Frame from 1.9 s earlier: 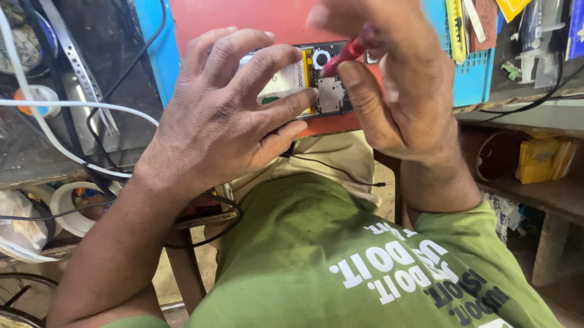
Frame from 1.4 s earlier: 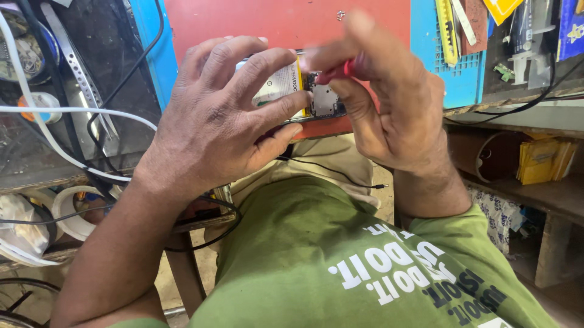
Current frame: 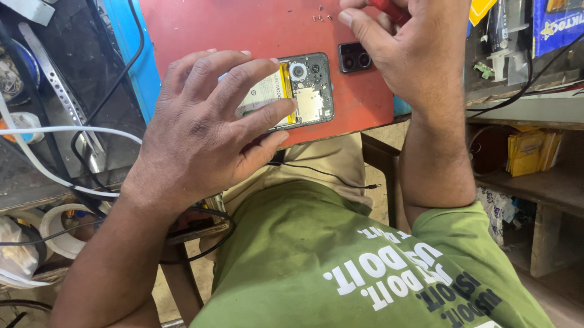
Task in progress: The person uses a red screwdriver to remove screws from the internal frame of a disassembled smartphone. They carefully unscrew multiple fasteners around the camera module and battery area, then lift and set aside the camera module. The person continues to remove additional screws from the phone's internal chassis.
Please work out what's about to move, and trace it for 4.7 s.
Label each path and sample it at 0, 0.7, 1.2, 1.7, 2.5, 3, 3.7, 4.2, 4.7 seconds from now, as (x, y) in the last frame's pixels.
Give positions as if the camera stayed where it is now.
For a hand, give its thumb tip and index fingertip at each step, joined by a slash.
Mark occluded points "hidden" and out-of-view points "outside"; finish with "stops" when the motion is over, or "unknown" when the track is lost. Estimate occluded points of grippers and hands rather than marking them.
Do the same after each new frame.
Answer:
red precision screwdriver: (389, 8) (376, 65) (338, 113) (332, 117) (400, 103) (386, 110) (355, 124) (352, 129) (341, 126)
left hand: (286, 135)/(288, 106) (290, 136)/(292, 104) (288, 136)/(288, 104) (290, 138)/(286, 107) (288, 136)/(302, 111) (288, 134)/(305, 111) (287, 145)/(301, 119) (286, 143)/(300, 117) (295, 140)/(308, 108)
right hand: (350, 12)/(357, 8) (341, 76)/(359, 41) (319, 119)/(319, 90) (324, 114)/(306, 96) (368, 110)/(488, 64) (355, 117)/(442, 82) (320, 136)/(358, 100) (323, 132)/(362, 104) (319, 133)/(347, 97)

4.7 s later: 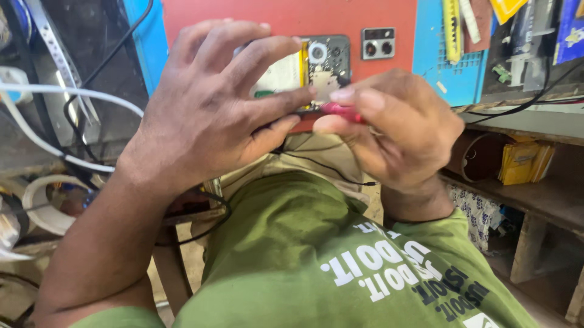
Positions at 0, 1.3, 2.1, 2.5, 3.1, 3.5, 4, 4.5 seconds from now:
red precision screwdriver: (347, 112) hidden (345, 94) (372, 82) (372, 77) (383, 86) (400, 84) (379, 77)
left hand: (297, 125)/(313, 92) (286, 120)/(299, 93) (282, 111)/(301, 91) (282, 114)/(299, 91) (285, 114)/(300, 88) (283, 114)/(298, 90) (279, 113)/(295, 90) (277, 115)/(292, 90)
right hand: (323, 118)/(357, 82) (364, 6)/(395, 6) (360, 93)/(338, 51) (359, 84)/(364, 49) (351, 77)/(365, 49) (359, 73)/(383, 47) (374, 70)/(401, 48) (355, 80)/(387, 48)

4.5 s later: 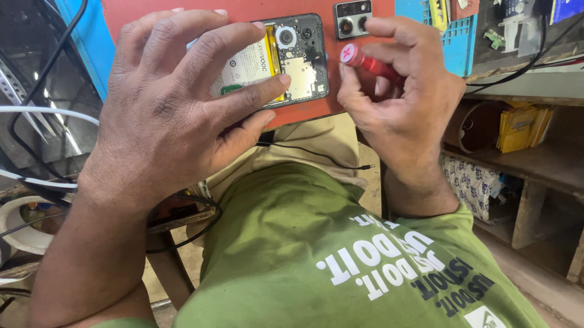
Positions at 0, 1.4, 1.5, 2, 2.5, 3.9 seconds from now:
red precision screwdriver: (370, 64) (328, 91) (339, 85) (414, 75) (409, 78) (376, 90)
left hand: (260, 117)/(274, 89) (245, 100)/(245, 62) (245, 98)/(246, 66) (255, 104)/(263, 74) (253, 99)/(264, 73) (263, 109)/(270, 80)
right hand: (344, 68)/(377, 31) (308, 76)/(317, 43) (326, 74)/(342, 39) (385, 87)/(504, 48) (376, 89)/(504, 54) (349, 104)/(410, 60)

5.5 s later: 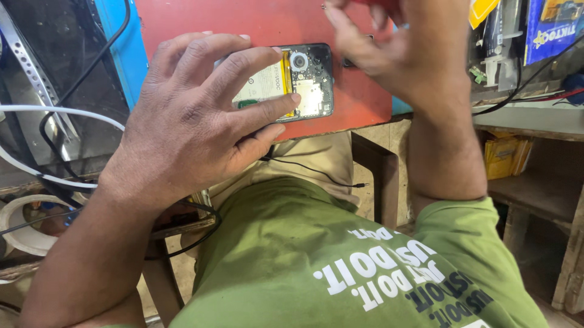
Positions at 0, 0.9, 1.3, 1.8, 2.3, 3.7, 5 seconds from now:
red precision screwdriver: (383, 5) (353, 78) (343, 82) (357, 70) (363, 69) (421, 67) (392, 45)
left hand: (280, 130)/(291, 103) (280, 121)/(284, 94) (279, 121)/(290, 90) (272, 122)/(277, 96) (271, 127)/(269, 102) (275, 118)/(290, 92) (278, 119)/(290, 92)
right hand: (338, 17)/(358, 2) (335, 72)/(360, 27) (348, 76)/(334, 27) (347, 68)/(379, 5) (345, 78)/(384, 22) (385, 76)/(505, 42) (346, 70)/(427, 3)

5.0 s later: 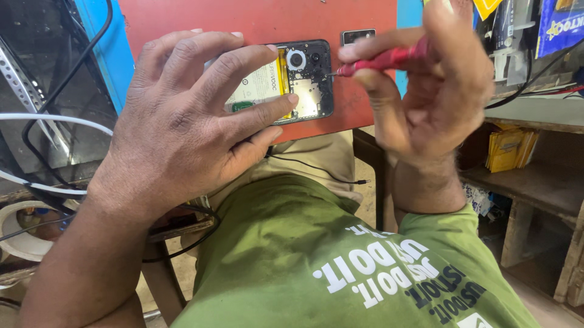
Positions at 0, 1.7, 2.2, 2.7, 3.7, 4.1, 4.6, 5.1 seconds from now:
red precision screwdriver: (397, 59) (388, 12) (383, 9) (378, 6) (334, 100) (478, 36) (411, 79) (394, 80)
left hand: (277, 133)/(289, 105) (280, 138)/(293, 112) (278, 140)/(289, 115) (280, 140)/(290, 117) (279, 138)/(288, 109) (276, 136)/(285, 113) (277, 133)/(290, 105) (277, 132)/(286, 106)
right hand: (347, 81)/(436, 20) (361, 17)/(358, 7) unknown

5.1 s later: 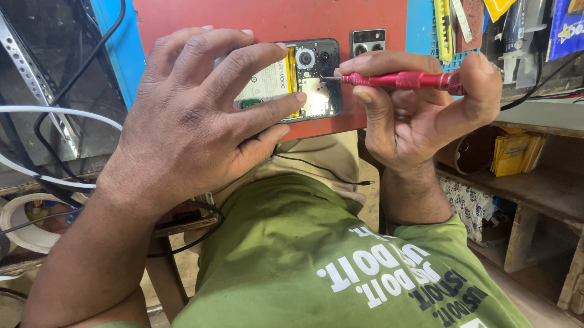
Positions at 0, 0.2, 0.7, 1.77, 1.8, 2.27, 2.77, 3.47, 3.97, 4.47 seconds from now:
red precision screwdriver: (403, 81) (400, 80) (361, 74) (379, 71) (373, 71) outside (368, 44) (364, 97) (358, 99) (370, 86)
left hand: (283, 131)/(293, 105) (282, 131)/(297, 103) (284, 133)/(302, 103) (288, 138)/(301, 110) (288, 138)/(302, 110) (283, 141)/(297, 113) (283, 142)/(296, 114) (269, 139)/(281, 115) (270, 139)/(278, 117) (268, 136)/(267, 111)
right hand: (357, 82)/(461, 62) (354, 83)/(456, 60) (343, 81)/(400, 32) (352, 80)/(410, 8) (352, 79)/(410, 11) (353, 9)/outside unknown

